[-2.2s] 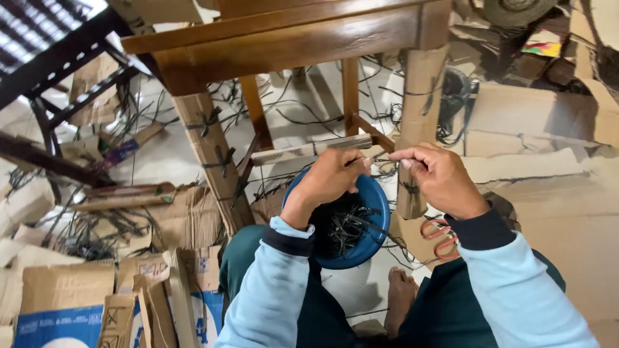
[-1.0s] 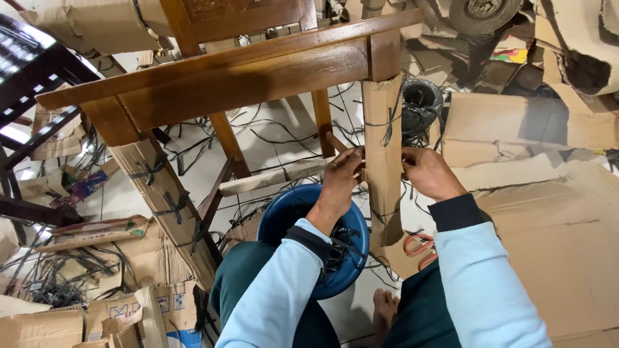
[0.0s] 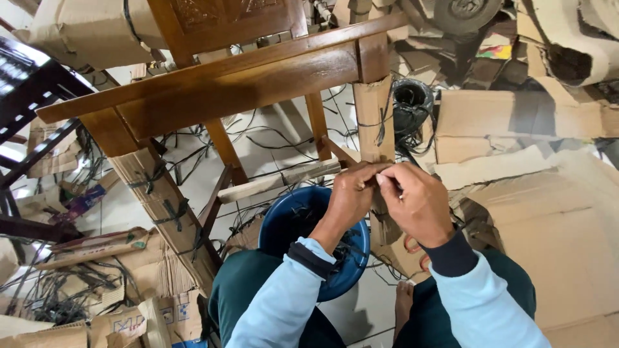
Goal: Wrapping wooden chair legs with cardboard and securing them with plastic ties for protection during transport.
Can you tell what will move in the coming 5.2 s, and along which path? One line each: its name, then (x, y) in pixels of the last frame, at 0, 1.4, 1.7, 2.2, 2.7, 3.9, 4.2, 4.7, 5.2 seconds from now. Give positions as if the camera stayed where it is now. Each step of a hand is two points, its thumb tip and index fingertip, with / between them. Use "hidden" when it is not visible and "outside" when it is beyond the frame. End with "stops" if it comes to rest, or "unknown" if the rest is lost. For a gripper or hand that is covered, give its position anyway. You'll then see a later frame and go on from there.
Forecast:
black plastic tie: (377, 174) (399, 170) (381, 166) (373, 167) (373, 164) (370, 171) (376, 170) (379, 167) (387, 163)
left hand: (380, 173)/(393, 165) (381, 171)/(382, 165) (378, 164)/(372, 150) (366, 161)/(365, 152) (365, 170)/(362, 153) (362, 177)/(358, 164) (374, 180)/(371, 172) (361, 177)/(366, 179) (378, 175)/(384, 177)
right hand: (380, 177)/(381, 180) (431, 165)/(434, 180) (402, 175)/(394, 159) (383, 174)/(378, 168) (379, 168)/(377, 169) (378, 171)/(376, 173) (382, 171)/(380, 174) (394, 160)/(396, 160) (398, 162)/(399, 163)

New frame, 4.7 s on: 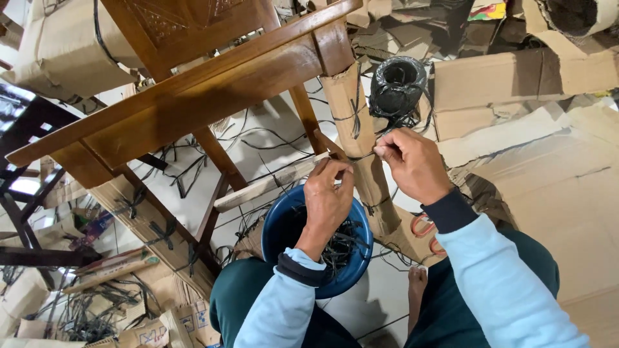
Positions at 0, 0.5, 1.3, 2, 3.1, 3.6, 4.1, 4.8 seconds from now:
black plastic tie: (364, 158) (371, 153) (381, 152) (371, 148) (368, 152) (369, 154) (369, 155) (366, 160)
left hand: (346, 171)/(351, 172) (360, 168)/(367, 169) (372, 163)/(378, 159) (366, 154)/(355, 141) (366, 162)/(360, 154) (367, 163)/(363, 162) (371, 164)/(366, 161) (355, 174)/(355, 172)
right hand: (379, 148)/(381, 148) (383, 149)/(385, 151) (393, 143)/(385, 145) (381, 151)/(378, 152) (377, 159)/(372, 156) (377, 152)/(373, 157) (375, 153)/(372, 156) (387, 144)/(383, 150)

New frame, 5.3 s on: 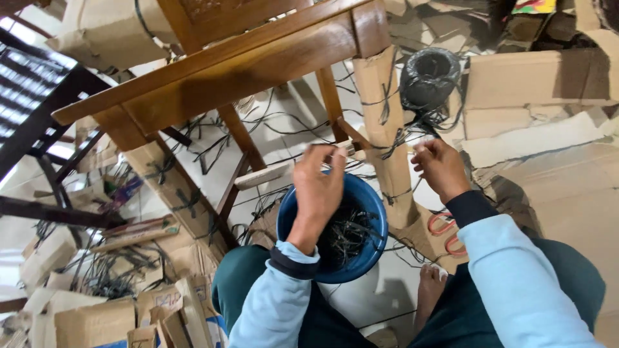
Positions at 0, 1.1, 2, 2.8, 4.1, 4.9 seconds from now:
brown wooden chair: (256, 87) (266, 83) (262, 83) (262, 80) (255, 90) (194, 112)
blue plastic basin of ties: (333, 228) (348, 227) (466, 189) stops
left hand: (343, 151)/(342, 153) (203, 195)/(183, 197) (200, 193)/(179, 195) (195, 181)/(178, 198) (181, 181)/(166, 196) (115, 193)/(95, 200)
right hand: (420, 147)/(415, 148) (400, 215)/(401, 214) (510, 207)/(519, 209) (404, 108)/(388, 117) (382, 115)/(361, 135) (282, 175)/(259, 193)

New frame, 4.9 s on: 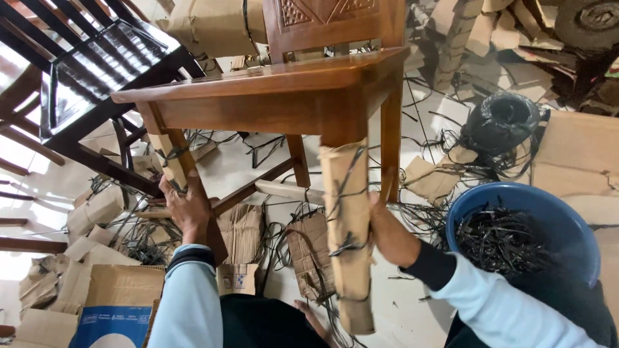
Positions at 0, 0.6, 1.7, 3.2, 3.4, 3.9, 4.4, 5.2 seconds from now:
brown wooden chair: (285, 111) (268, 117) (236, 125) (243, 140) (240, 144) (244, 164) stops
left hand: (189, 168)/(169, 171) (214, 190)/(211, 158) (148, 193)/(99, 195) (141, 218)/(112, 218) (142, 224)/(84, 225) (177, 239)/(164, 230) (134, 257)/(134, 250) (197, 323)/(198, 326)
right hand: (366, 188)/(332, 200) (281, 206)/(248, 226) (321, 147)/(328, 139) (325, 157)/(331, 145) (325, 162)/(332, 151) (339, 181)/(342, 148) (302, 262)/(283, 264) (310, 316)/(306, 308)

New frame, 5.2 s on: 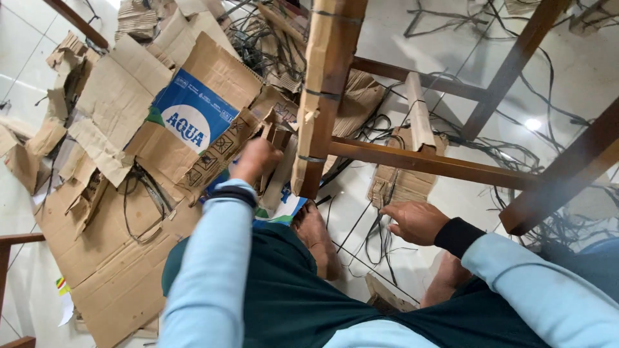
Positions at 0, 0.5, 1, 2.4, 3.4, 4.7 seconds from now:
folded cardboard strip: (279, 179) (287, 160) (280, 166) (473, 122) (421, 161) (430, 164)
left hand: (279, 156)/(276, 157) (291, 174)/(283, 168) (286, 166)/(285, 168) (498, 196)/(490, 176) (421, 173)/(434, 147) (443, 161)/(444, 161)
right hand: (387, 226)/(384, 216) (394, 229)/(395, 220) (398, 228)/(400, 220) (530, 188)/(497, 178) (484, 173)/(482, 163) (473, 170)/(476, 169)

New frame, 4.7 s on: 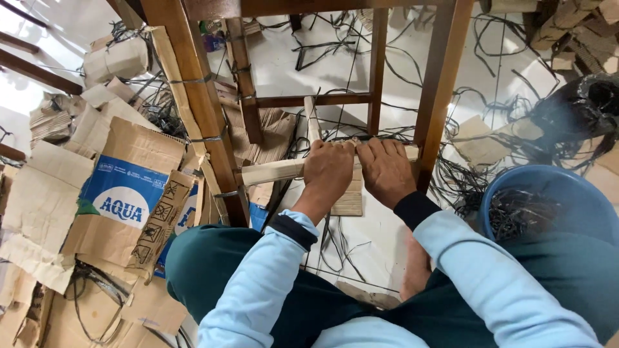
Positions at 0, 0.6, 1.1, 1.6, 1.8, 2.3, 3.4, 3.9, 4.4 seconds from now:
blue plastic basin of ties: (546, 215) (546, 215) (515, 207) (373, 213) (367, 217) (366, 225) stops
black plastic tie: hidden hidden hidden hidden hidden (364, 208) (385, 161) (380, 171) (378, 168)
left hand: (344, 159)/(345, 158) (343, 163)/(343, 163) (346, 167)/(344, 163) (344, 161)/(344, 158) (346, 162)/(346, 159) (346, 164)/(346, 159) (382, 155)/(375, 130) (376, 156)/(375, 149) (373, 154)/(375, 145)
right hand: (363, 157)/(364, 156) (462, 167)/(448, 162) (453, 212)/(459, 211) (343, 262)/(341, 254) (327, 272)/(327, 255) (358, 209)/(361, 209) (392, 183)/(385, 195) (383, 190)/(379, 183) (375, 188)/(369, 185)

